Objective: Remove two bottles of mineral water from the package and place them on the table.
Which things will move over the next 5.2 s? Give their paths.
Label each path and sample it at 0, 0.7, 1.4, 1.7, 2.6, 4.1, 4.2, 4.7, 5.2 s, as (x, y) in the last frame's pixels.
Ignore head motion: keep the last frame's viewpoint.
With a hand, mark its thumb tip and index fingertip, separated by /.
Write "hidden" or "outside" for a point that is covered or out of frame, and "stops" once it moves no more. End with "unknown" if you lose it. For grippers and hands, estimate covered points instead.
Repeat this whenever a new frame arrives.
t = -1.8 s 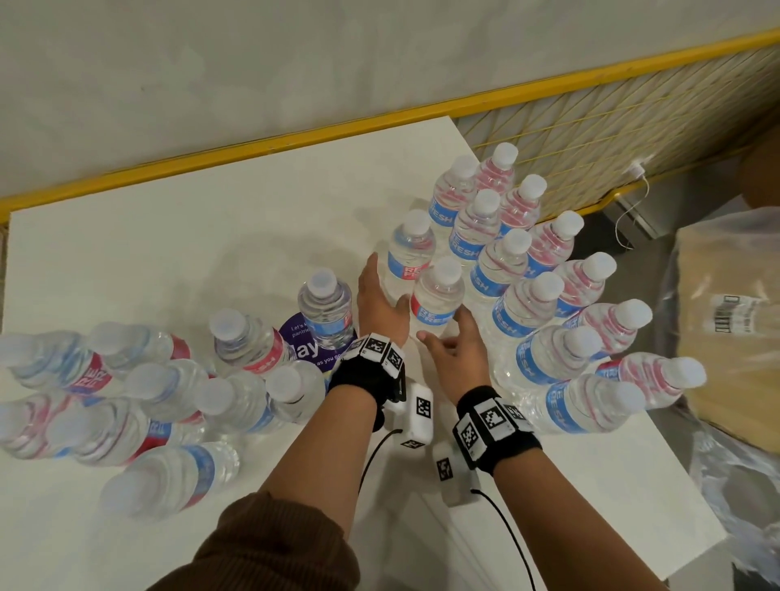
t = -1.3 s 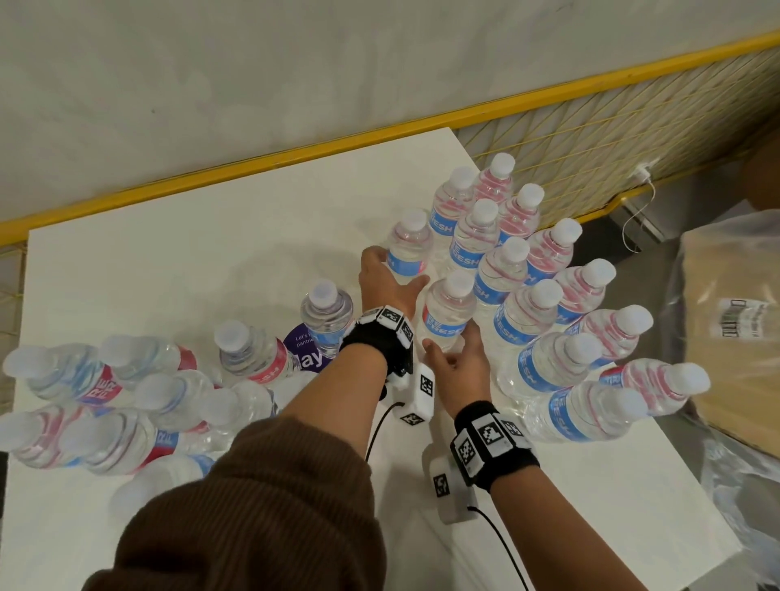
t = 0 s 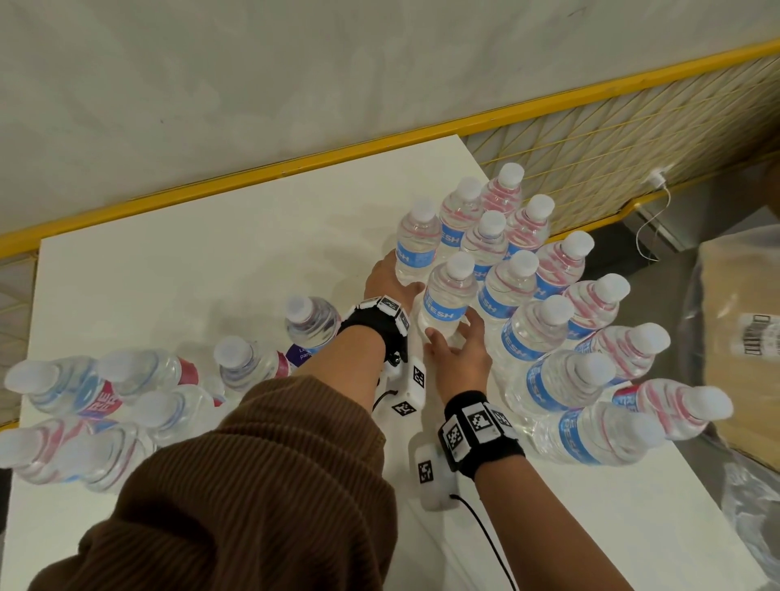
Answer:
water bottle with blue and pink label: (447, 296) (443, 282) (440, 275) (439, 273) stops
water bottle with blue and pink label: (313, 324) (313, 324) (313, 324) (313, 324) (308, 403) (430, 445) (429, 441) (431, 439) (436, 431)
water bottle with blue and pink label: hidden hidden hidden hidden (320, 437) (482, 478) (479, 472) (474, 472) (482, 478)
left hand: (422, 279)/(412, 261) (414, 271)/(414, 258) (414, 269)/(411, 252) (414, 272)/(403, 253) (338, 318)/(336, 291) (445, 441)/(424, 380) (442, 440)/(426, 378) (445, 438)/(428, 378) (438, 444)/(418, 373)
right hand: (433, 328)/(466, 302) (426, 316)/(461, 296) (428, 312)/(458, 295) (428, 314)/(458, 298) (285, 460)/(316, 393) (436, 487)/(504, 436) (448, 498)/(501, 436) (445, 486)/(484, 449) (458, 492)/(501, 438)

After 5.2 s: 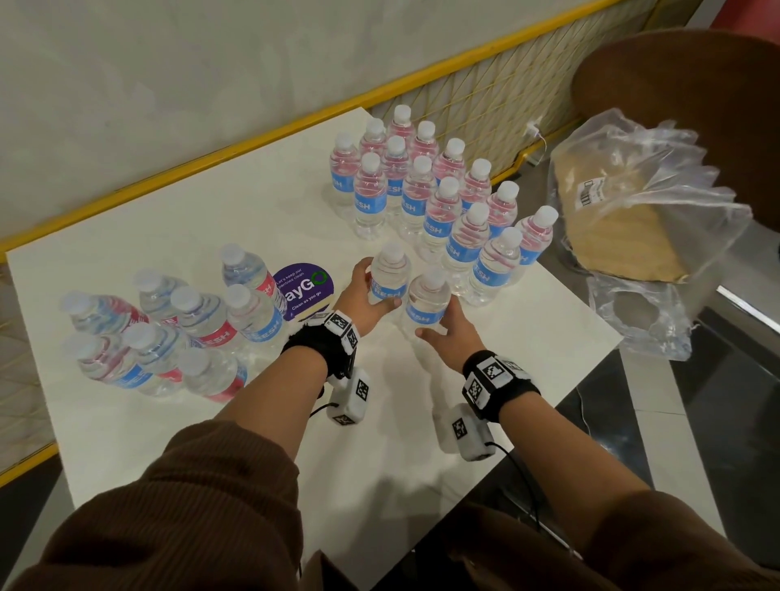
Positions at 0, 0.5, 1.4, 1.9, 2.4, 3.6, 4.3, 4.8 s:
water bottle with blue and pink label: (389, 275) (387, 272) (390, 215) (388, 211) stops
water bottle with blue and pink label: (427, 301) (425, 299) (413, 232) stops
water bottle with blue and pink label: (213, 373) (213, 373) (213, 373) (213, 373) hidden (322, 343) (404, 288) (415, 287)
water bottle with blue and pink label: (255, 316) (255, 316) (255, 316) (255, 316) hidden (363, 331) (443, 303) (458, 297)
left hand: (396, 301)/(371, 262) (394, 301)/(374, 277) (387, 244)/(369, 235) (386, 252)/(371, 247) (298, 282)/(305, 272) (335, 351)/(323, 311) (414, 319)/(397, 279) (421, 330)/(400, 289)
right hand: (417, 329)/(439, 290) (418, 329)/(434, 305) (407, 264)/(428, 259) (405, 271)/(426, 269) (314, 333)/(316, 326) (355, 317)/(368, 294) (434, 329)/(457, 292) (444, 326)/(467, 301)

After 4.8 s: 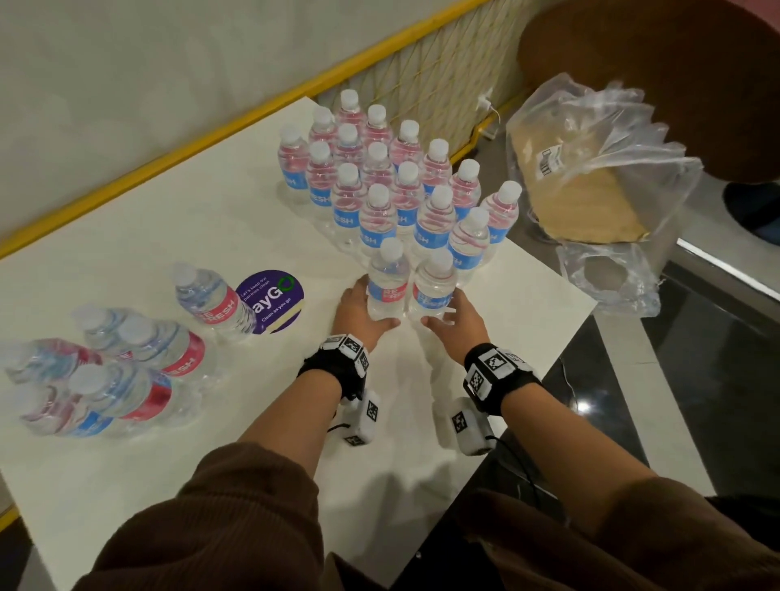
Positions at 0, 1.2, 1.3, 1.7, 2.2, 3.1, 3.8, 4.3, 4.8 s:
water bottle with blue and pink label: (388, 280) (400, 260) (400, 259) (402, 257) (405, 255) stops
water bottle with blue and pink label: (433, 285) (438, 278) (439, 277) (440, 274) stops
water bottle with blue and pink label: (168, 349) (168, 349) (168, 349) (168, 349) (168, 349) (168, 349) (173, 348) (176, 348) (245, 276)
water bottle with blue and pink label: (212, 300) (212, 300) (212, 300) (212, 300) (212, 300) (212, 300) (212, 300) (208, 306) (282, 255)
left hand: (400, 324)/(373, 284) (404, 299)/(382, 279) (405, 298)/(380, 276) (409, 296)/(385, 277) (406, 296)/(384, 276) (408, 293)/(386, 269) (193, 324)/(195, 307) (161, 337)/(146, 312) (218, 245)/(215, 235)
right hand: (423, 316)/(442, 287) (418, 307)/(451, 288) (419, 307)/(452, 287) (417, 303)/(453, 287) (422, 304)/(453, 288) (425, 303)/(455, 288) (244, 335)/(258, 315) (181, 303)/(181, 275) (282, 252)/(257, 232)

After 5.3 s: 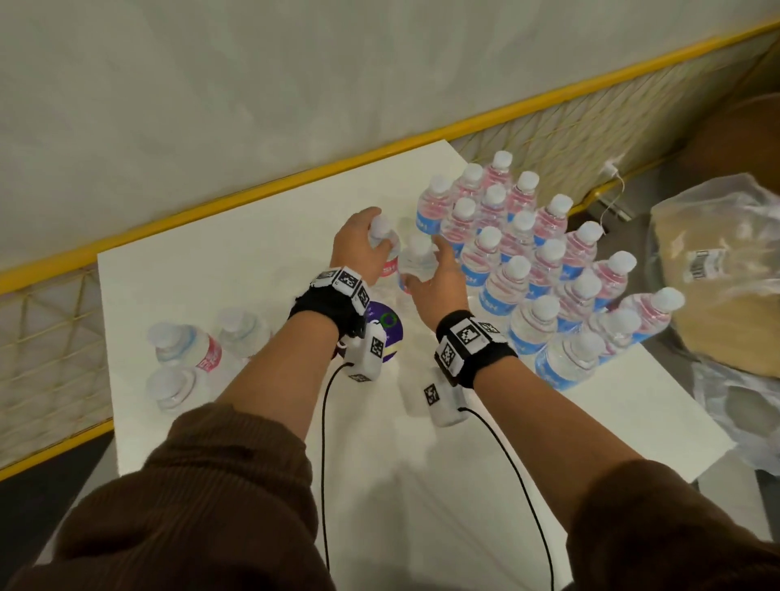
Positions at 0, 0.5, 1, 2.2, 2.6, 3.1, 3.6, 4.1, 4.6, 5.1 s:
water bottle with blue and pink label: (383, 247) (384, 253) (391, 245) (402, 232) stops
left hand: (387, 243)/(377, 214) (398, 280)/(375, 261) (397, 286)/(373, 260) (399, 268)/(388, 248) (402, 266)/(391, 242) (405, 263)/(388, 237) (404, 263)/(389, 240) (406, 289)/(409, 264) (387, 270)/(374, 232) (401, 254)/(386, 229)
right hand: (406, 275)/(433, 237) (403, 300)/(434, 284) (409, 293)/(434, 278) (410, 291)/(438, 276) (412, 289)/(441, 275) (417, 291)/(444, 281) (419, 288)/(442, 277) (421, 300)/(443, 279) (418, 316)/(439, 291) (411, 303)/(438, 283)

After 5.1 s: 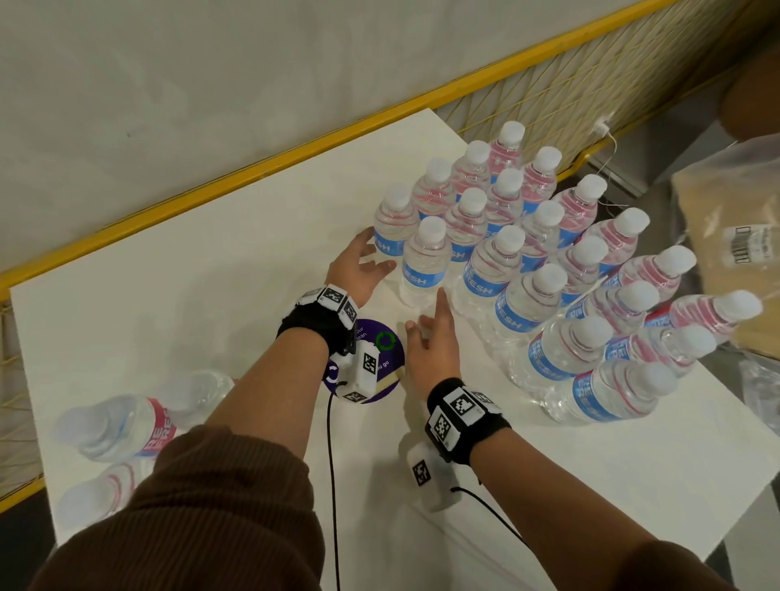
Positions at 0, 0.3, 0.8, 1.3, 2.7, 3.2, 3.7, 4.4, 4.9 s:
water bottle with blue and pink label: (105, 492) (105, 492) (116, 506) (126, 521) (466, 449) (462, 392) (453, 366) (441, 319) (449, 303)
water bottle with blue and pink label: hidden hidden hidden (202, 507) (534, 499) (518, 433) (517, 401) (493, 355) (492, 344)
left hand: (393, 260)/(373, 228) (399, 269)/(372, 231) (281, 341)/(285, 313) (109, 496)/(81, 454) (455, 492)/(444, 414) (465, 432)/(435, 379) (471, 409)/(437, 352) (441, 363)/(421, 331) (446, 346)/(422, 319)
right hand: (412, 321)/(441, 291) (411, 324)/(439, 292) (343, 427)/(340, 386) (235, 518)/(241, 452) (495, 527)/(547, 461) (493, 457)/(532, 426) (479, 417)/(524, 383) (472, 379)/(506, 358) (472, 373)/(500, 361)

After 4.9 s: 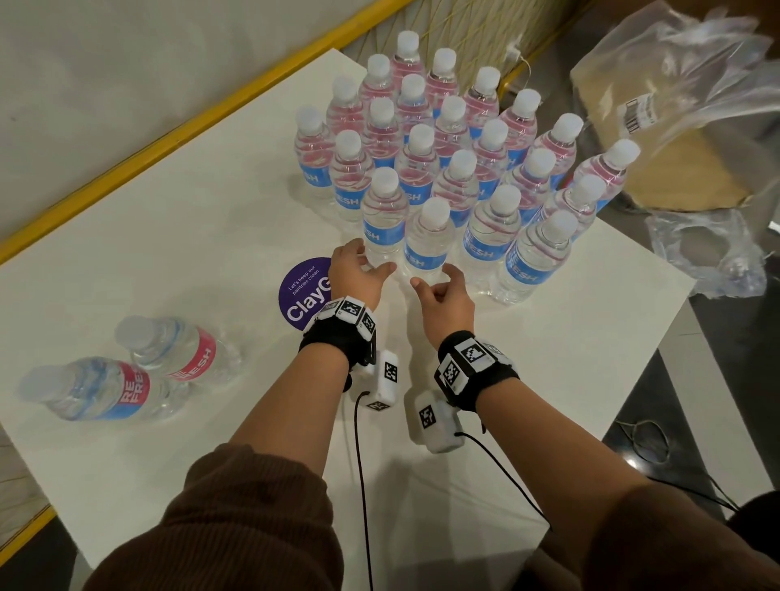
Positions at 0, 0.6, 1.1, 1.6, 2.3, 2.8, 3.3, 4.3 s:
water bottle with blue and pink label: (97, 389) (97, 389) (97, 389) (100, 388) (306, 328) (386, 311) (439, 296) (446, 311)
water bottle with blue and pink label: (174, 349) (174, 349) (174, 349) (179, 344) (368, 320) (468, 323) (507, 318) (525, 330)
left hand: (393, 262)/(367, 245) (384, 261)/(355, 240) (241, 357)/(237, 338) (147, 373)/(35, 395) (347, 331)/(280, 313) (423, 322)/(375, 287) (449, 337)/(419, 294) (457, 359)/(428, 310)
right hand: (420, 277)/(445, 264) (413, 280)/(432, 280) (252, 347)/(254, 314) (195, 373)/(207, 314) (358, 348)/(382, 291) (445, 333)/(465, 282) (480, 345)/(519, 303) (502, 358)/(542, 307)

